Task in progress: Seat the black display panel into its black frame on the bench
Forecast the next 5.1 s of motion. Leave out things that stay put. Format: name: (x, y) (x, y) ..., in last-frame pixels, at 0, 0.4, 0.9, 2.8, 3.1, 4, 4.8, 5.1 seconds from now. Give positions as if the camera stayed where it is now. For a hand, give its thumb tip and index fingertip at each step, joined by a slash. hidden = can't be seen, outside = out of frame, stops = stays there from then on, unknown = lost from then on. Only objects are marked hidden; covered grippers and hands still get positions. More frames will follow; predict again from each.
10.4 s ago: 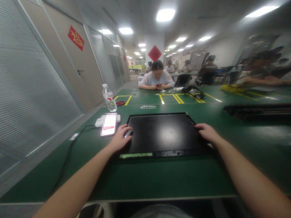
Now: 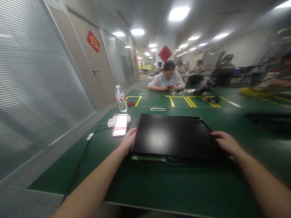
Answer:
black display panel: (174, 136) (174, 136) (174, 136) (236, 126) (238, 126) (185, 129) (179, 128) (182, 128)
left hand: (141, 130)/(140, 130) (141, 133)/(142, 131) (145, 134)/(143, 133) (143, 141)/(142, 134) (142, 136)/(141, 130) (131, 127)/(139, 128) (138, 131)/(137, 128) (137, 132)/(137, 129)
right hand: (217, 141)/(210, 135) (216, 140)/(211, 135) (214, 138)/(209, 136) (246, 136)/(253, 134) (244, 134)/(252, 133) unknown

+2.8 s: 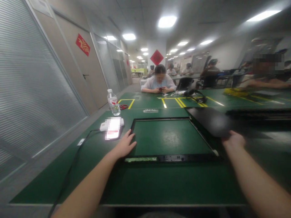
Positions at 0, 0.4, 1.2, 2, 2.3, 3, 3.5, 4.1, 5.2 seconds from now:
black display panel: (218, 122) (219, 123) (174, 129) (168, 127) (169, 129) (159, 129) (160, 131) (159, 130) (163, 133)
left hand: (136, 143)/(136, 136) (135, 138)/(134, 133) (124, 130)/(132, 131) (130, 133)/(130, 131) (130, 134)/(130, 131) (124, 127)/(127, 120) (125, 129)/(124, 125) (125, 129)/(123, 124) (132, 133)/(130, 130)

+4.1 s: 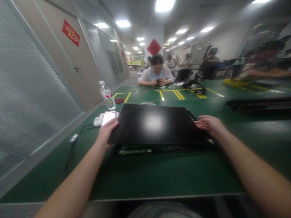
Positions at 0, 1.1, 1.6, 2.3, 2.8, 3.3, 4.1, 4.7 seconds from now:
black display panel: (155, 123) (160, 126) (159, 126) (160, 126) stops
left hand: (120, 123)/(118, 118) (127, 127)/(125, 124) (125, 126)/(123, 123) (127, 127)/(125, 123) (128, 127)/(126, 124) (127, 127)/(126, 123) (130, 129)/(128, 123) (130, 129)/(128, 123)
right hand: (199, 122)/(199, 117) (200, 123)/(202, 118) (199, 123)/(200, 119) (200, 121)/(200, 119) (197, 122)/(197, 121) (197, 122)/(196, 123) stops

